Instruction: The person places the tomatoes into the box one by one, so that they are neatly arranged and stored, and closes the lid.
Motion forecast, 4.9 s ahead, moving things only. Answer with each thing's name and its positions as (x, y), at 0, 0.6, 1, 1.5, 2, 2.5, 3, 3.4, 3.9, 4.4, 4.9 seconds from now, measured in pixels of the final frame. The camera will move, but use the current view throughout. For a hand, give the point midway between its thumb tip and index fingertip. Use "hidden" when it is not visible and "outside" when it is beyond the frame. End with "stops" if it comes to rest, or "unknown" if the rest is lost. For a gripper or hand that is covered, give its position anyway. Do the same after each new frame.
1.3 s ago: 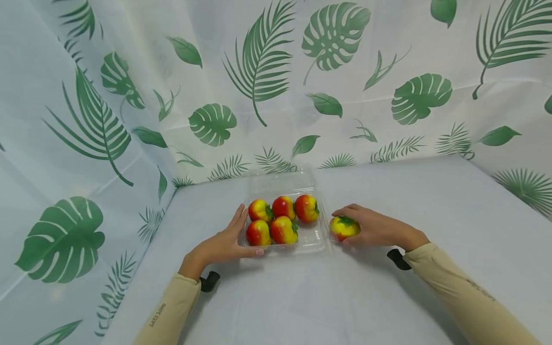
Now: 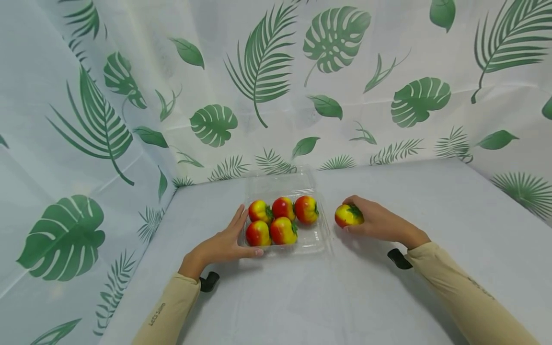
red and yellow tomato: (348, 217) (346, 204) (338, 203) (325, 209) (314, 215) (310, 223) (309, 226) stops
right hand: (352, 218) (350, 204) (343, 202) (330, 208) (318, 214) (315, 222) (314, 224) stops

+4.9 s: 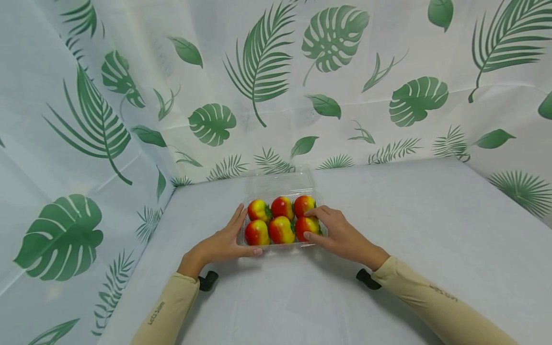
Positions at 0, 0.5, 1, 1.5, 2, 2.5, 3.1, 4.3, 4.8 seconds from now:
right hand: (313, 227) (315, 226) (317, 220) (328, 208) (329, 208) (328, 210) (331, 204) (326, 190) (327, 189)

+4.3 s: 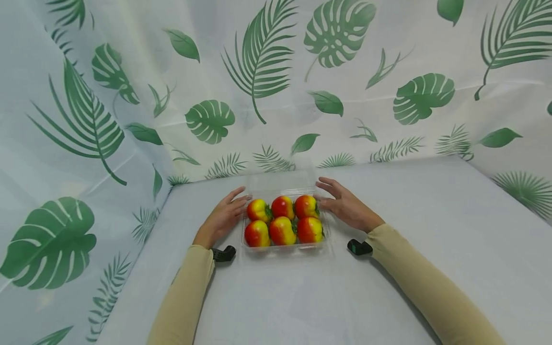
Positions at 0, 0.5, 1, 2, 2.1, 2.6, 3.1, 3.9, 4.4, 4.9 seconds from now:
left hand: (255, 194) (255, 192) (253, 191) (253, 198) (253, 198) (252, 200) (254, 198) (250, 225) (252, 240) (253, 241)

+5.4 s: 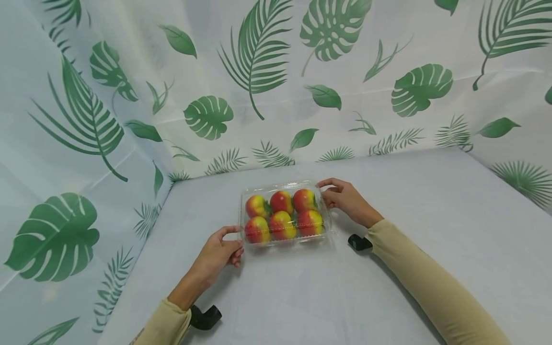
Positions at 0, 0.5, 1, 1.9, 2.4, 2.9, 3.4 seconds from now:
right hand: (328, 190) (330, 190) (332, 193) (341, 219) (340, 221) stops

